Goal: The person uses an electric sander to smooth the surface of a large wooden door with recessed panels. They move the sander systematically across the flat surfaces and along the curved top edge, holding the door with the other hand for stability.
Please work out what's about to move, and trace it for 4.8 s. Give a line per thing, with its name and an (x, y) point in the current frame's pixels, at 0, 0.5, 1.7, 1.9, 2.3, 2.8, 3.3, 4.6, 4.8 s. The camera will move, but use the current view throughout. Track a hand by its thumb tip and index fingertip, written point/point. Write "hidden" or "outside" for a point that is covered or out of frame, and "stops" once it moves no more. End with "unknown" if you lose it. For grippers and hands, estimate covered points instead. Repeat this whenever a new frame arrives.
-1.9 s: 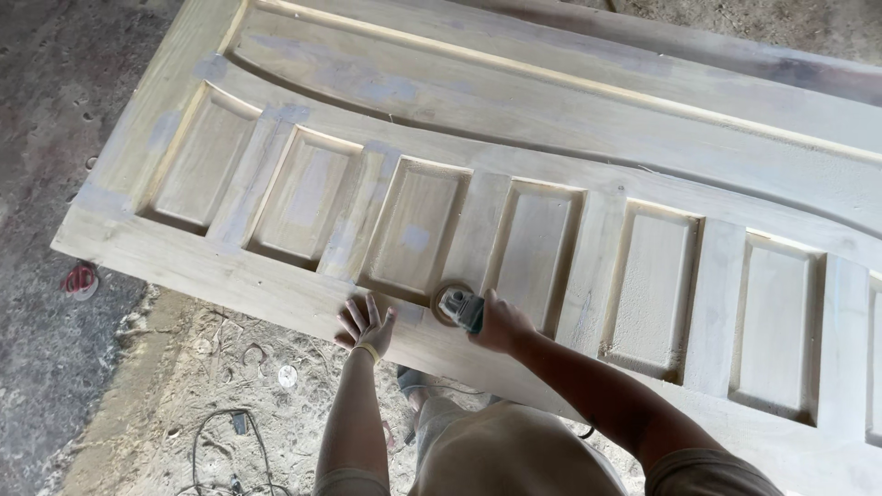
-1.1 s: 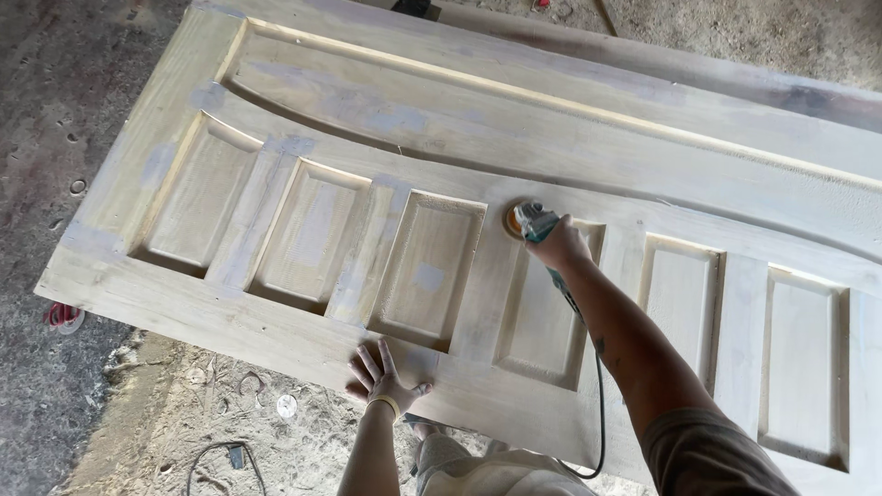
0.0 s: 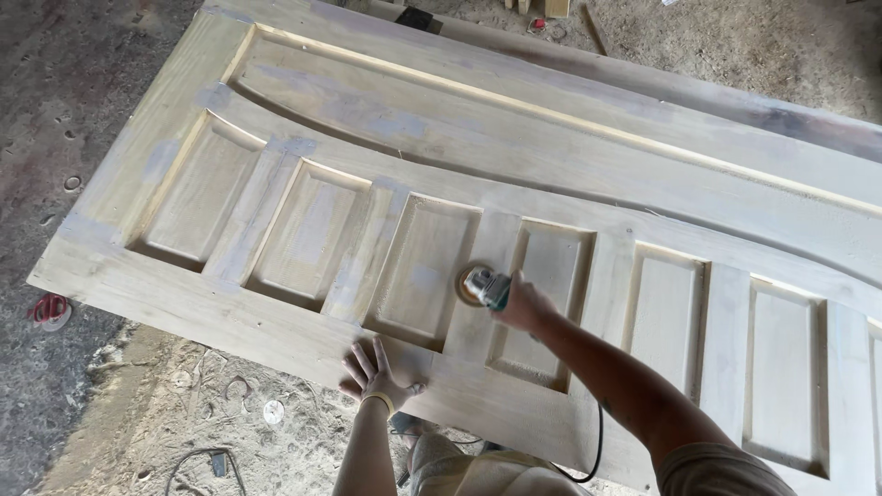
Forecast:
teal corded electric sander: (495, 291) (517, 217) (468, 375) (469, 381) (411, 375) (332, 345) (443, 378) (430, 365) (505, 390)
left hand: (426, 390)/(373, 337) (425, 389)/(373, 337) (421, 418)/(394, 395) (492, 472)/(484, 451) (459, 409)/(451, 377) (379, 367)/(379, 352) (481, 429)/(478, 401) (426, 430)/(429, 405) (426, 399)/(427, 367)
right hand: (494, 315)/(515, 279) (505, 231)/(542, 217) (469, 401)/(489, 356) (464, 404)/(491, 368) (395, 397)/(430, 368) (308, 371)/(347, 345) (419, 397)/(460, 389) (413, 391)/(453, 373) (486, 411)/(530, 400)

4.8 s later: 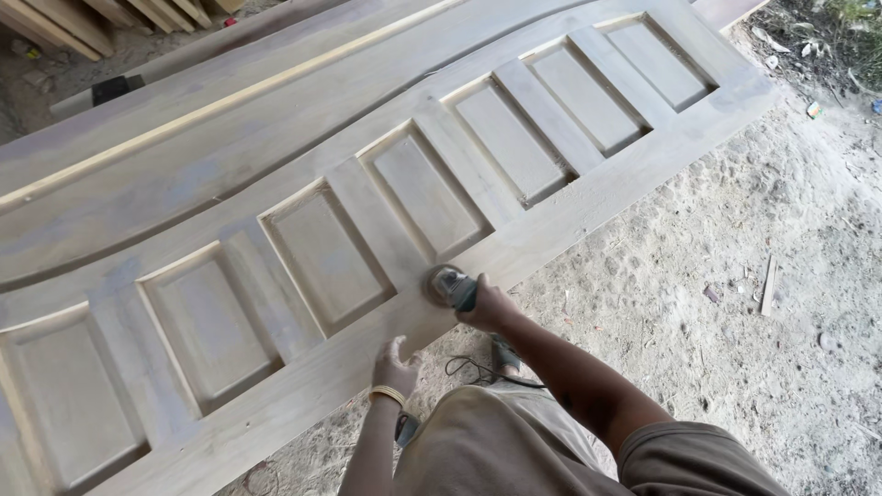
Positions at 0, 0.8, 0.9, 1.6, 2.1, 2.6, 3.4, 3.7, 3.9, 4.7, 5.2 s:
teal corded electric sander: (460, 292) (595, 225) (593, 234) (402, 339) (303, 329) (287, 241) (253, 203) (272, 209) (277, 190) (316, 321) (318, 321)
left hand: (420, 356)/(400, 337) (442, 363)/(389, 324) (445, 362)/(395, 322) (298, 403)/(263, 395) (284, 396)/(211, 409) (287, 400)/(211, 411) (281, 403)/(206, 414) (283, 403)/(208, 413) (285, 403)/(209, 413) (283, 399)/(204, 411) (280, 397)/(210, 410)
right hand: (462, 317)/(481, 283) (579, 237)/(613, 227) (579, 245)/(613, 236) (408, 362)/(418, 325) (311, 352)/(320, 313) (286, 263)/(301, 226) (252, 225)/(274, 189) (268, 227)/(288, 188) (275, 214)/(296, 177) (328, 340)/(329, 302) (320, 346)/(339, 310)

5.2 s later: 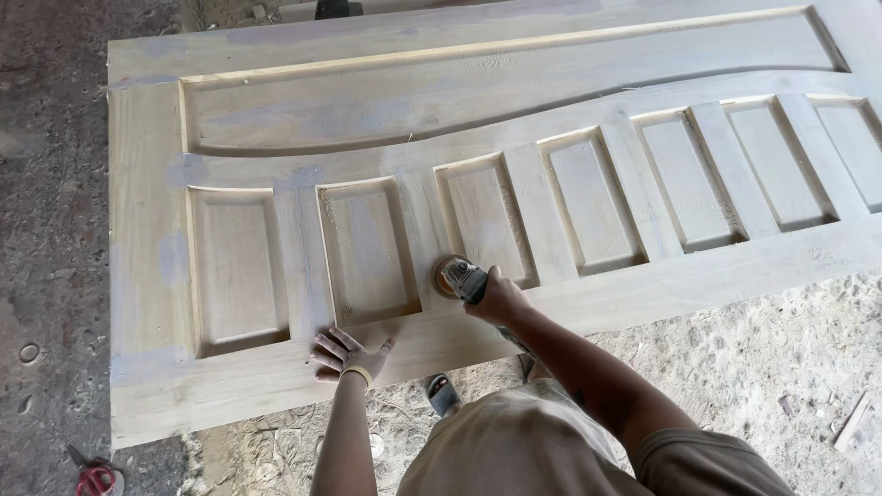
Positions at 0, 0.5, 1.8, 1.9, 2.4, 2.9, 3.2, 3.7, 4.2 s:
teal corded electric sander: (470, 284) (464, 303) (418, 156) (403, 156) (311, 187) (331, 164) (317, 181) (320, 199) (332, 317)
left hand: (393, 338)/(328, 327) (394, 338)/(337, 326) (413, 358)/(345, 328) (412, 356)/(346, 327) (403, 356)/(350, 330) (282, 380)/(219, 358) (287, 377)/(222, 354) (293, 375)/(225, 350) (279, 360)/(242, 352)
right hand: (468, 307)/(491, 280) (468, 331)/(487, 299) (413, 174)/(437, 146) (397, 174)/(421, 145) (307, 206)/(330, 168) (317, 185)/(351, 164) (311, 201)/(340, 170) (322, 224)/(341, 183) (340, 335)/(343, 294)

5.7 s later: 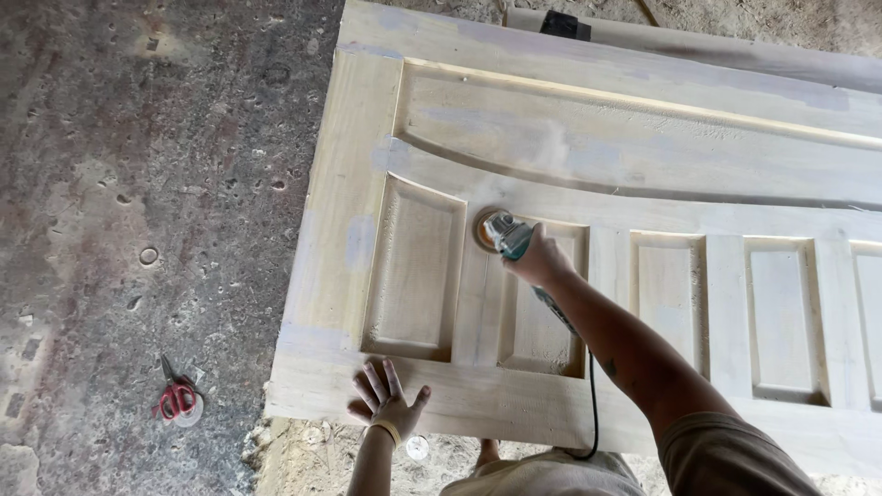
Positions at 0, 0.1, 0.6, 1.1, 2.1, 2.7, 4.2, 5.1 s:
teal corded electric sander: (515, 242) (516, 228) (498, 246) (493, 346) (500, 314) (423, 390) (324, 373) (368, 347)
left hand: (430, 389)/(386, 361) (430, 390)/(386, 361) (424, 385)/(385, 361) (434, 399)/(379, 363) (434, 402)/(381, 359) (291, 394)/(264, 368) (281, 382)/(305, 381) (300, 389)/(304, 389)
right hand: (504, 263)/(534, 234) (507, 246)/(538, 218) (493, 271)/(519, 228) (504, 372)/(506, 324) (500, 343)/(516, 299) (422, 417)/(438, 372) (323, 402)/(344, 341) (371, 379)/(391, 335)

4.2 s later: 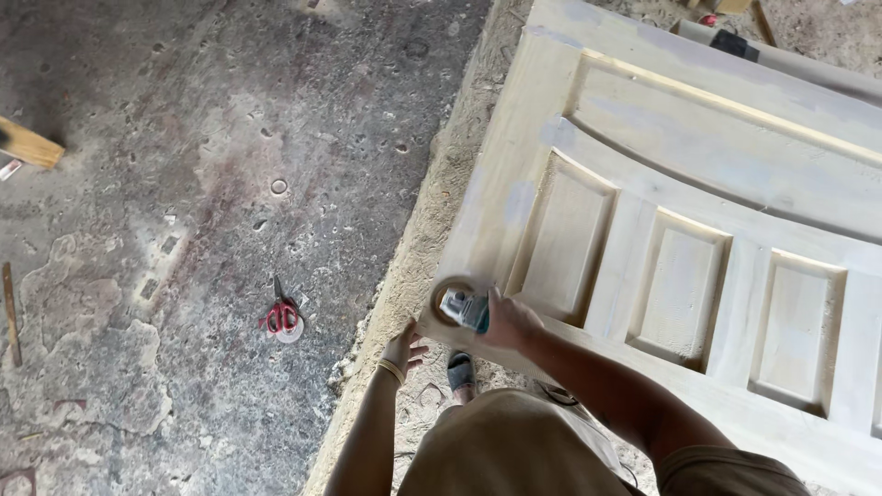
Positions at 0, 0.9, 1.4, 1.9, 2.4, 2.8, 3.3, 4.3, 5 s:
teal corded electric sander: (473, 313) (515, 299) (501, 302) (548, 201) (551, 169) (491, 231) (529, 143) (590, 145) (599, 158)
left hand: (411, 317)/(422, 324) (426, 327)/(424, 330) (423, 280)/(424, 294) (441, 264)/(436, 286) (439, 263)/(439, 280) (440, 263)/(435, 270) (440, 264)/(440, 282) (449, 274)/(448, 292) (452, 275)/(450, 294)
right hand: (470, 337)/(493, 289) (515, 327)/(535, 292) (502, 327)/(524, 290) (539, 220)/(570, 195) (538, 187)/(572, 170) (491, 251)/(512, 215) (516, 159)/(555, 138) (572, 157)/(614, 148) (572, 161)/(610, 164)

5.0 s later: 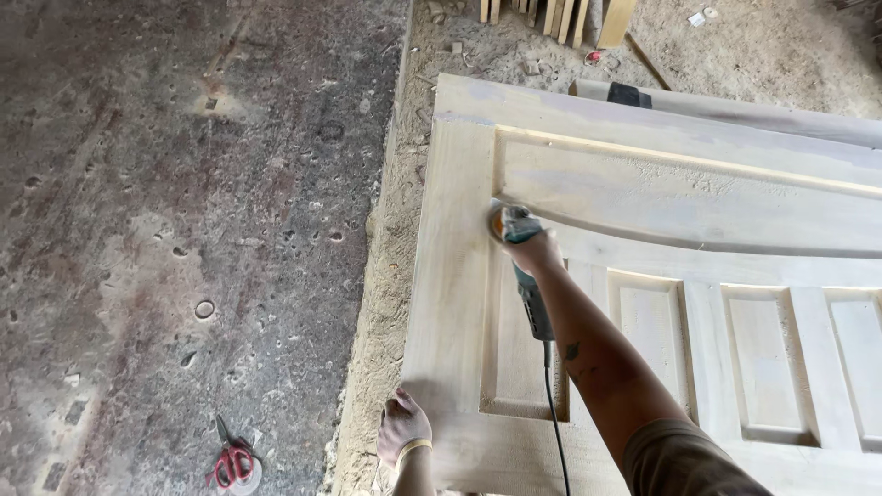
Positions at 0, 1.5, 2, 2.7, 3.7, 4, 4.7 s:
teal corded electric sander: (522, 234) (684, 274) (607, 257) (550, 241) (554, 238) (510, 248) (495, 223)
left hand: (398, 389)/(401, 404) (394, 393)/(402, 418) (400, 399)/(402, 419) (399, 400)/(407, 426) (392, 396)/(394, 414) (392, 395)/(396, 414) (395, 388)/(397, 406)
right hand: (496, 242)/(535, 235) (660, 278)/(703, 285) (593, 266)/(629, 261) (531, 254)/(572, 242) (530, 248)/(573, 246) (494, 262)/(529, 249) (481, 241)/(516, 218)

